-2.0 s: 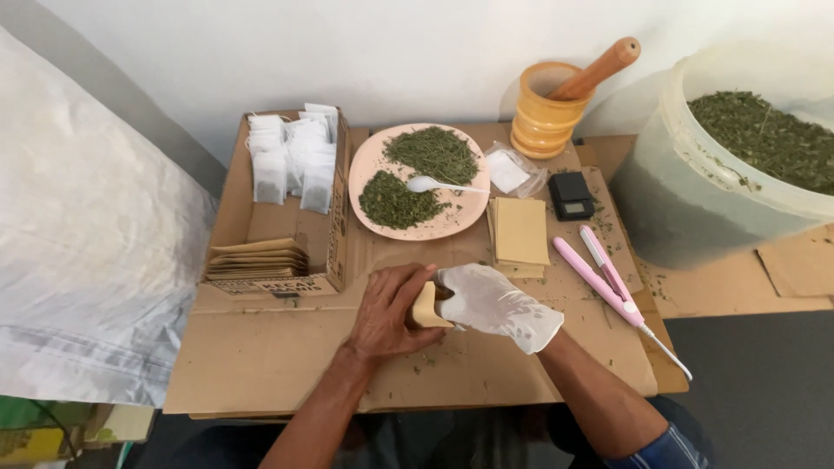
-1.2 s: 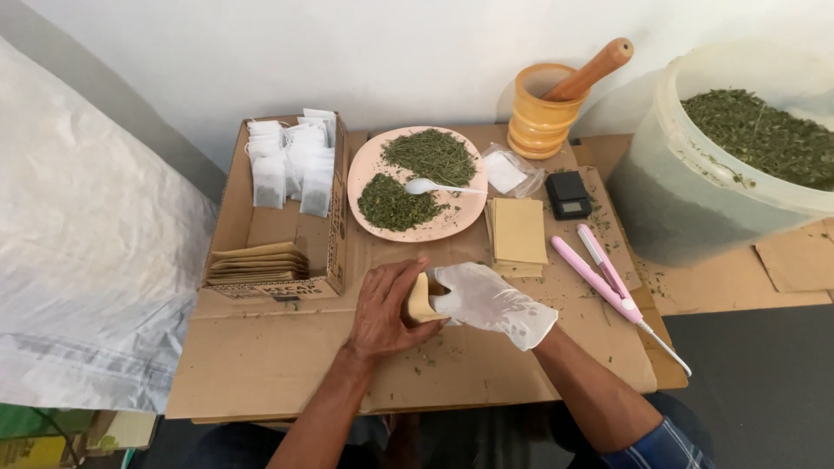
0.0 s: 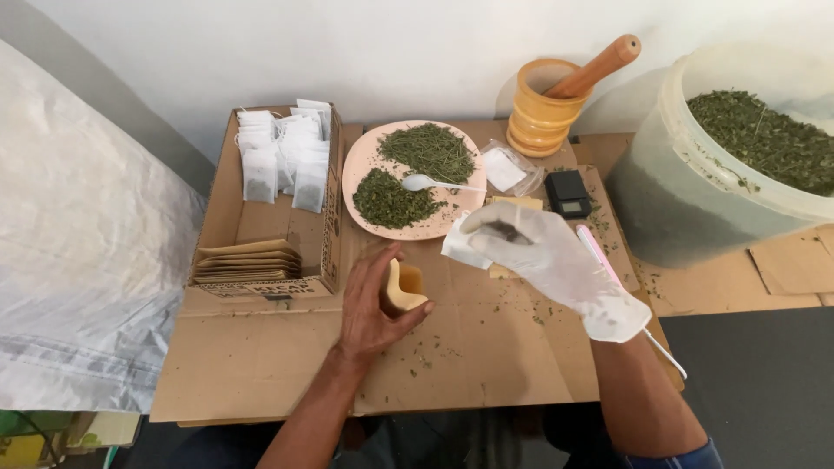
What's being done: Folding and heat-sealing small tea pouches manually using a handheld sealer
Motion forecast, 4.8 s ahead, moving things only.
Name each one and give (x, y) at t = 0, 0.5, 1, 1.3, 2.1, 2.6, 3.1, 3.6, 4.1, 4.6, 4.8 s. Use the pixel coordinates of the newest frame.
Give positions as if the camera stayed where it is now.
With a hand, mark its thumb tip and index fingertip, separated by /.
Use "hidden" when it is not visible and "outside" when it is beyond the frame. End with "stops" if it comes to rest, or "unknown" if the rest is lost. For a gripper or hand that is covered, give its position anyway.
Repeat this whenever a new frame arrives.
white filled tea bag: (472, 242) (436, 270) (424, 262) (421, 255) (407, 251) (416, 256) (415, 256) (416, 254) (410, 263) stops
left hand: (433, 297)/(398, 240) (438, 303)/(400, 242) (440, 306)/(392, 238) (443, 309)/(396, 239) (428, 296)/(367, 237) (434, 293)/(374, 239) (437, 294)/(377, 235) (436, 297)/(373, 237) (426, 293)/(362, 238) (432, 303)/(380, 247) (429, 299)/(379, 246)
right hand: (470, 241)/(463, 231) (441, 254)/(426, 235) (425, 264)/(414, 237) (426, 257)/(417, 228) (403, 264)/(390, 236) (411, 263)/(412, 237) (405, 270)/(415, 249) (412, 271)/(423, 252) (415, 279)/(427, 272) (410, 281)/(399, 215) (415, 273)/(406, 238)

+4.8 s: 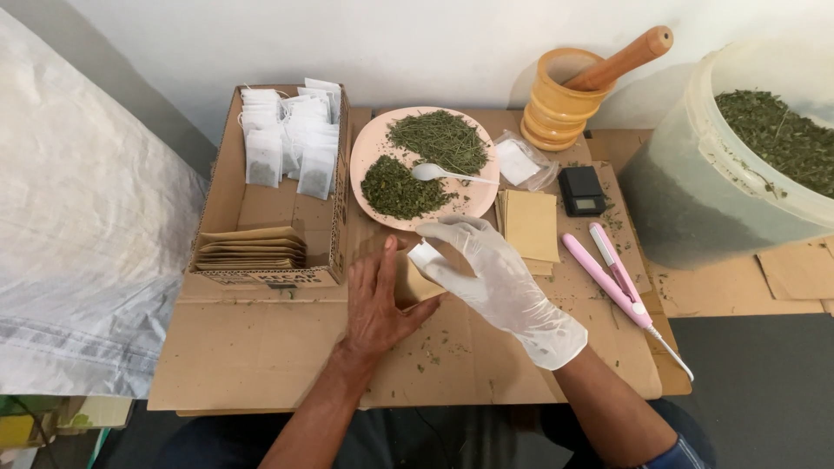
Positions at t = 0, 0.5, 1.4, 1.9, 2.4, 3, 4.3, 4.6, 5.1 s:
brown kraft paper pouch: (416, 281) (410, 279) (411, 282) (409, 283) (422, 274) (447, 233) (434, 255) stops
white filled tea bag: (425, 258) (425, 263) (420, 267) (418, 275) hidden hidden hidden hidden hidden
left hand: (439, 294)/(391, 238) (436, 288)/(392, 238) (434, 288)/(403, 244) (427, 288)/(403, 250) (427, 277)/(423, 239) (407, 246)/(373, 199) (387, 245)/(404, 239) (398, 252)/(405, 233) (436, 265)/(420, 220)
right hand: (428, 268)/(419, 231) (426, 272)/(428, 260) (424, 274)/(419, 266) (419, 289)/(402, 271) (416, 288)/(415, 267) (479, 255)/(477, 243) (447, 269)/(426, 249) (447, 269)/(427, 256) (450, 279)/(433, 270)

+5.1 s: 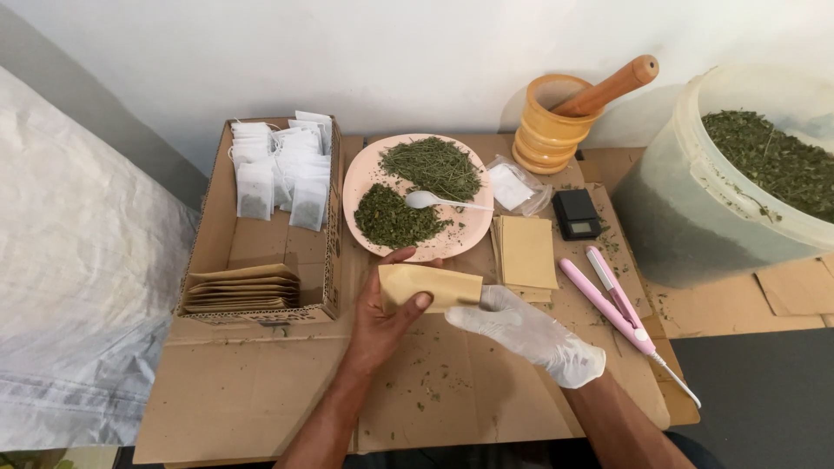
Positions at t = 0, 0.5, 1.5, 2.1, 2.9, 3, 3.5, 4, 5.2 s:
brown kraft paper pouch: (430, 288) (439, 291) (427, 284) (433, 283) (418, 274) (418, 271) (423, 275) (422, 278) (415, 274)
left hand: (429, 295)/(412, 249) (441, 303)/(432, 264) (405, 280)/(420, 299) (419, 298)/(426, 289) (420, 294)/(418, 275) (419, 287)/(417, 264) (428, 298)/(425, 273) (422, 301)/(422, 279) (411, 286)/(412, 261)
right hand: (443, 311)/(426, 300) (425, 306)/(419, 297) (434, 296)/(426, 288) (462, 294)/(456, 277) (477, 271)/(483, 236) (469, 275)/(489, 226) (459, 271)/(479, 236) (460, 274)/(470, 255) (464, 284)/(459, 263)

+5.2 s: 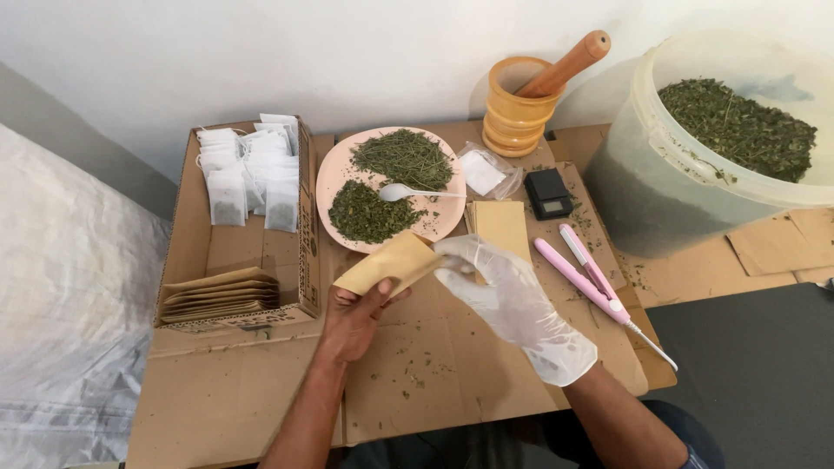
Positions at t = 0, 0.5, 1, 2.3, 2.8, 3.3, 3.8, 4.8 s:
brown kraft paper pouch: (390, 267) (393, 274) (438, 321) (430, 323) (421, 319) (418, 323) (420, 318) (415, 304)
left hand: (387, 279)/(387, 255) (394, 285)/(397, 261) (424, 297)/(426, 289) (397, 290)/(403, 288) (405, 284)/(409, 269) (393, 282)/(398, 284) (404, 282)/(406, 271) (387, 275)/(396, 254)
right hand: (437, 273)/(431, 252) (422, 274)/(422, 259) (442, 289)/(449, 288) (446, 290)/(430, 268) (440, 291)/(426, 277) (442, 292)/(422, 295) (448, 296)/(434, 279) (436, 281)/(431, 240)

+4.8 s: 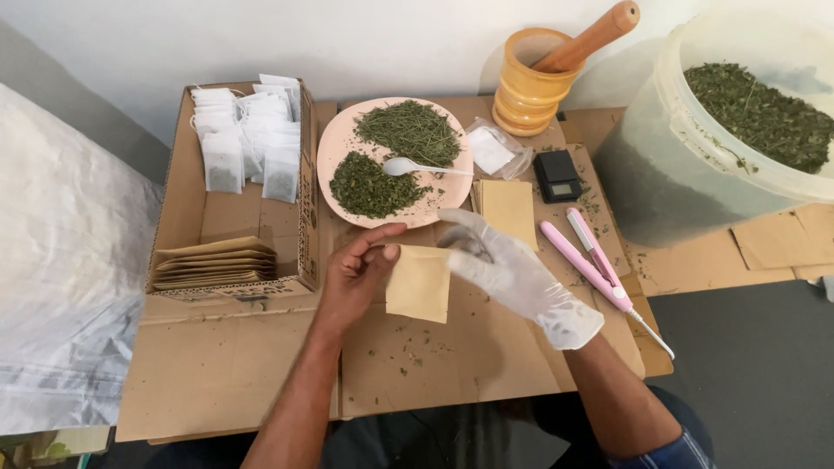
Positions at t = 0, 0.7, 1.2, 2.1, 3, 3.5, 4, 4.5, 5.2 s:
brown kraft paper pouch: (418, 283) (412, 297) (427, 259) (427, 246) (421, 257) (427, 261) (429, 264) (431, 263) (434, 274)
pink handheld heat sealer: (589, 259) (589, 259) (589, 259) (600, 256) (497, 253) (489, 251) (476, 255) (477, 255) (468, 265)
left hand: (390, 252)/(400, 231) (392, 253)/(393, 274) (423, 265)/(428, 252) (417, 268)/(419, 251) (416, 268)/(418, 260) (421, 272)/(424, 264) (426, 274)/(428, 267) (431, 278)/(431, 271) (425, 286)/(414, 228)
right hand: (441, 261)/(437, 218) (436, 260)/(433, 265) (456, 230)/(451, 235) (596, 282)/(619, 258) (488, 282)/(500, 231) (477, 276)/(493, 221) (463, 274)/(470, 236) (467, 272)/(471, 242) (463, 282)/(467, 254)

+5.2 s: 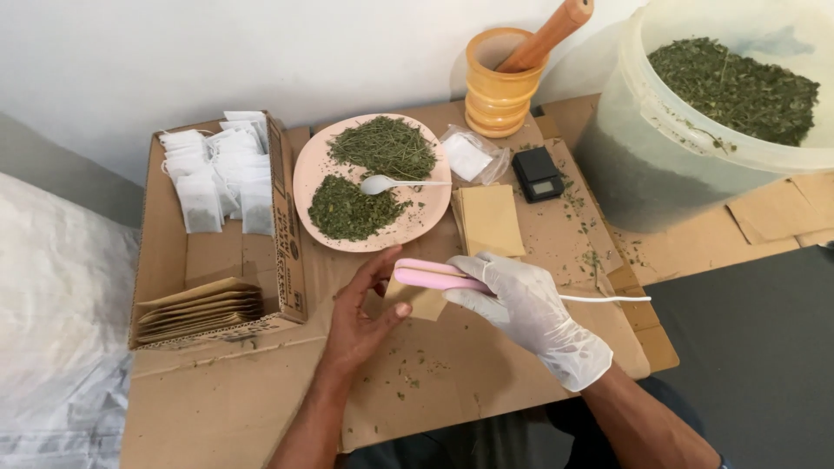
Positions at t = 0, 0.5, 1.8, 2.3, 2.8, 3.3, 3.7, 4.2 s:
brown kraft paper pouch: (418, 292) (418, 309) (408, 289) (415, 269) (416, 269) (415, 276) (413, 283) (419, 284)
pink handheld heat sealer: (453, 278) (446, 286) (438, 271) (451, 254) (455, 255) (453, 258) stops
left hand: (410, 305)/(393, 248) (411, 298)/(408, 267) (408, 276)/(412, 251) (408, 273)/(406, 246) (423, 281)/(413, 248) (415, 283)/(414, 259) (413, 281)/(414, 285) (389, 266)/(408, 286)
right hand: (449, 296)/(451, 266) (444, 303)/(443, 278) (434, 287)/(435, 258) (440, 262)/(448, 245) (448, 248)/(455, 282) (451, 252)/(453, 280) (449, 256)/(457, 288) (452, 260)/(458, 287)

